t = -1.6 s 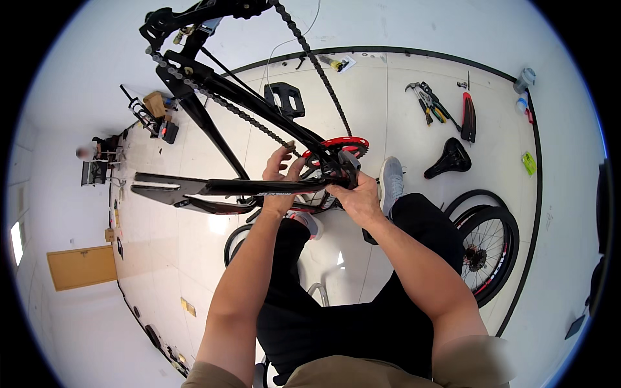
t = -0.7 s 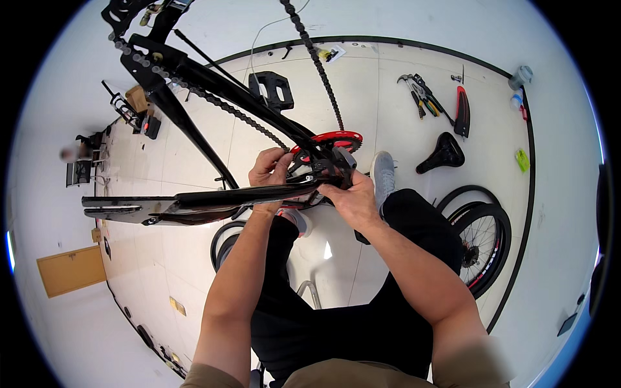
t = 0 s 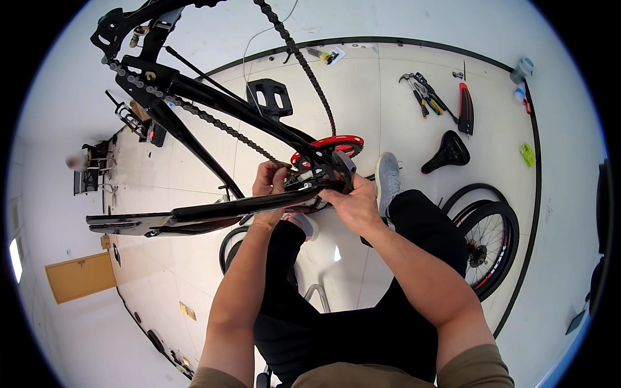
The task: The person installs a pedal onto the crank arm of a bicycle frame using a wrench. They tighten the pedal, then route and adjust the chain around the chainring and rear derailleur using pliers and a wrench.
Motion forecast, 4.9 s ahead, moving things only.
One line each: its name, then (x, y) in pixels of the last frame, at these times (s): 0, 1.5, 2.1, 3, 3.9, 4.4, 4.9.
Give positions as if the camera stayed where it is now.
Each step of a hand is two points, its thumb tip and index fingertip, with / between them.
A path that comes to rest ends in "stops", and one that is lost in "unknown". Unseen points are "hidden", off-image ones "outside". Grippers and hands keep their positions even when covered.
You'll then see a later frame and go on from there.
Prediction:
bicycle chain: (243, 139) (245, 141) (247, 141) (245, 148) (256, 151) (248, 146) (249, 141)
adjustable wrench: (343, 167) (341, 168) (344, 165) (343, 113) (397, 132) (406, 136) (407, 136)
left hand: (282, 168)/(282, 168) (288, 169)/(286, 166) (295, 171)/(291, 173) (293, 171)/(288, 168) (298, 174)/(292, 171) (303, 177)/(296, 178) (300, 178)/(295, 177)
right hand: (320, 190)/(327, 183) (318, 190)/(325, 182) (334, 190)/(329, 181) (339, 127)/(336, 122) (387, 130)/(384, 131) (396, 120)/(396, 124) (396, 118)/(398, 124)

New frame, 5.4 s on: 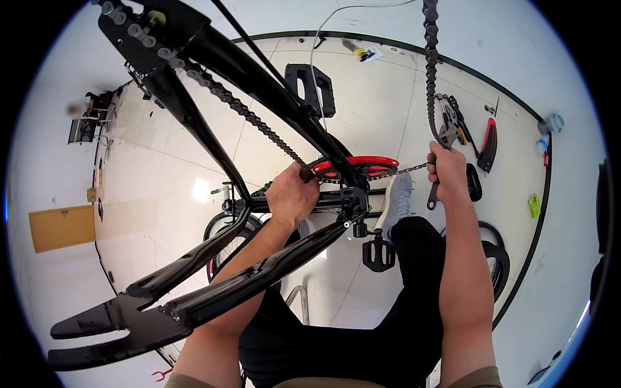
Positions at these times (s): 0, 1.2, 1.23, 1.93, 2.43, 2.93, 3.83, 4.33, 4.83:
bicycle chain: (267, 131) (254, 148) (252, 149) (252, 150) (247, 151) (246, 149) (270, 135) (263, 142) (261, 141)
adjustable wrench: (441, 167) (435, 152) (432, 152) (436, 151) (435, 156) (434, 159) (438, 163) (434, 165) (432, 164)
left hand: (314, 180)/(306, 179) (305, 177)/(299, 180) (303, 177)/(298, 180) (306, 179)/(301, 180) (306, 181)/(312, 175) (313, 174)/(317, 171) (320, 177)/(317, 174) (306, 173)/(304, 170) (306, 177)/(306, 174)
right hand: (432, 143)/(432, 151) (426, 139)/(421, 150) (423, 140)/(419, 150) (428, 135)/(428, 145) (428, 137)/(427, 142) (426, 137)/(425, 145) (431, 139)/(431, 147) (425, 140)/(427, 149) (420, 141)/(421, 150)

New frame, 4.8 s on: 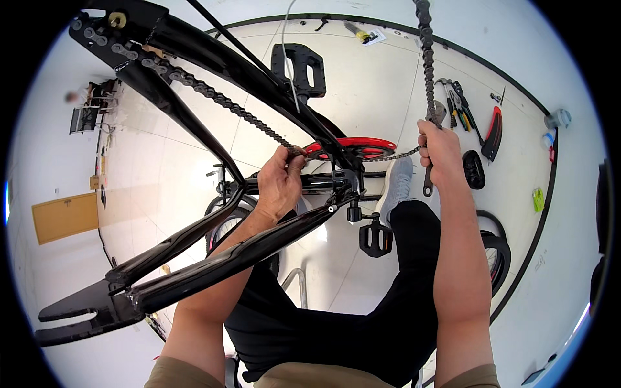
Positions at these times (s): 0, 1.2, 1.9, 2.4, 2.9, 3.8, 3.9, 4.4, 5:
bicycle chain: (254, 121) (263, 116) (265, 113) (252, 122) (244, 123) (258, 118) (258, 119) (259, 117) (252, 130)
adjustable wrench: (432, 147) (429, 151) (432, 150) (432, 148) (442, 139) stops
left hand: (301, 157)/(300, 155) (303, 161)/(299, 157) (304, 159)/(299, 157) (304, 160)/(300, 158) (310, 160)/(304, 165) (319, 162)/(306, 165) (319, 163)/(305, 166) (314, 163)/(306, 165) (310, 162)/(306, 160)
right hand: (420, 123)/(421, 132) (414, 132)/(415, 147) (417, 132)/(419, 147) (417, 129)/(419, 142) (434, 124)/(429, 131) (431, 120)/(434, 129) (433, 120)/(436, 128) (440, 120)/(441, 127) (436, 123)/(430, 130)

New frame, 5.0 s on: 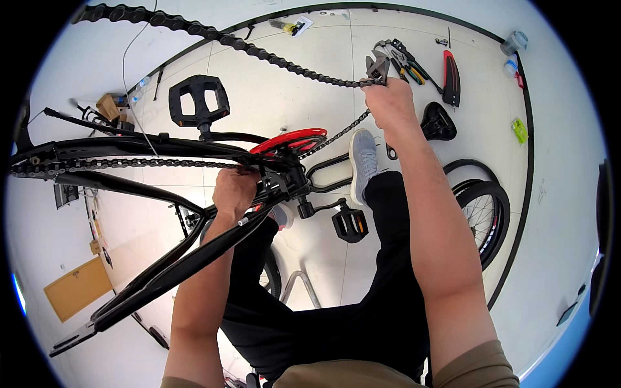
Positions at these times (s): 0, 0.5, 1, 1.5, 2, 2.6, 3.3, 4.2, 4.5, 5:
bicycle chain: (194, 164) (195, 164) (197, 155) (204, 152) (200, 147) (195, 152) (190, 161) (201, 136) (200, 156) (203, 149)
adjustable wrench: (383, 102) (380, 105) (385, 106) (387, 109) (384, 110) (384, 111) (367, 125) (383, 114) (388, 110) (388, 113)
left hand: (260, 173)/(257, 171) (260, 169)/(261, 162) (263, 170)/(254, 182) (261, 170)/(258, 171) (249, 164)/(251, 163) (250, 168)/(246, 168) (253, 171)/(248, 170) stops
right hand: (368, 89)/(366, 98) (363, 91)/(366, 100) (363, 88)/(370, 94) (364, 89)/(373, 97) (360, 93)/(370, 101) (360, 95)/(368, 108) (354, 122)/(356, 125) (370, 111)/(372, 112) (374, 105)/(374, 109) (379, 83)/(375, 97)

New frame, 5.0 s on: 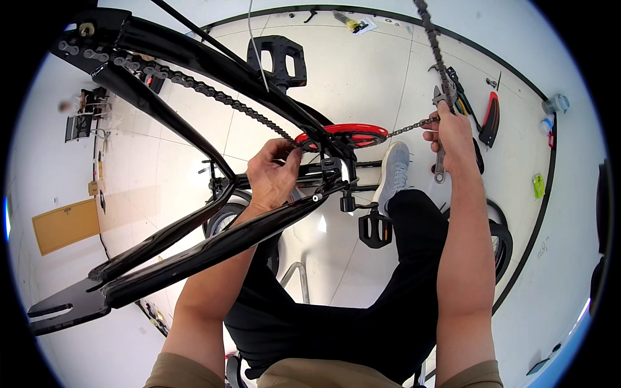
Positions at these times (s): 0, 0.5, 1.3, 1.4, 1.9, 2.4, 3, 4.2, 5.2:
bicycle chain: (252, 113) (253, 110) (255, 111) (253, 115) (239, 121) (231, 115) (235, 117) (243, 112) (247, 114)
adjustable wrench: (441, 136) (443, 135) (444, 134) (444, 133) (436, 131) (425, 120) (426, 116) (416, 120) (388, 122)
right hand: (440, 106)/(432, 117) (439, 109)/(431, 119) (439, 110)/(432, 119) (438, 109)/(432, 119) (430, 108)/(425, 118) (422, 117)/(416, 120) (424, 114)/(418, 119) (420, 83)/(405, 97) (383, 82)/(367, 109)

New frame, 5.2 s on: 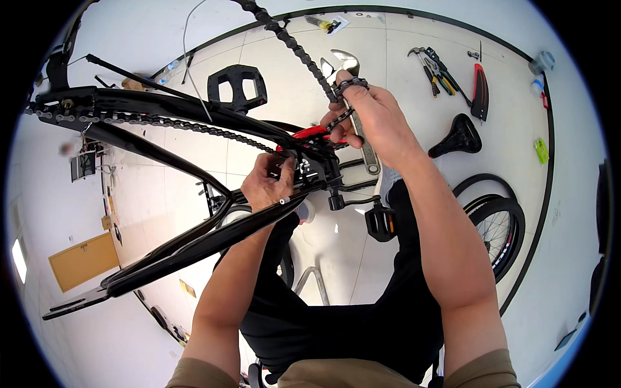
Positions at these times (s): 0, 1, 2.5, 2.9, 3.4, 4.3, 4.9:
bicycle chain: (228, 135) (278, 108) (301, 52) (305, 54) (310, 57) (324, 59) (318, 61)
adjustable wrench: (355, 116) (340, 87) hidden hidden hidden hidden hidden
left hand: (288, 160)/(279, 161) (299, 154)/(291, 152) (305, 160)/(299, 140) (304, 162)/(299, 139) (304, 162)/(301, 140) (312, 163)/(298, 131) (310, 165)/(297, 136)
right hand: (340, 79)/(334, 108) (332, 104)/(330, 109) (349, 101)/(346, 99) (350, 104)/(353, 101) (356, 103)/(354, 103) (371, 97)/(383, 105) (363, 102)/(375, 109)

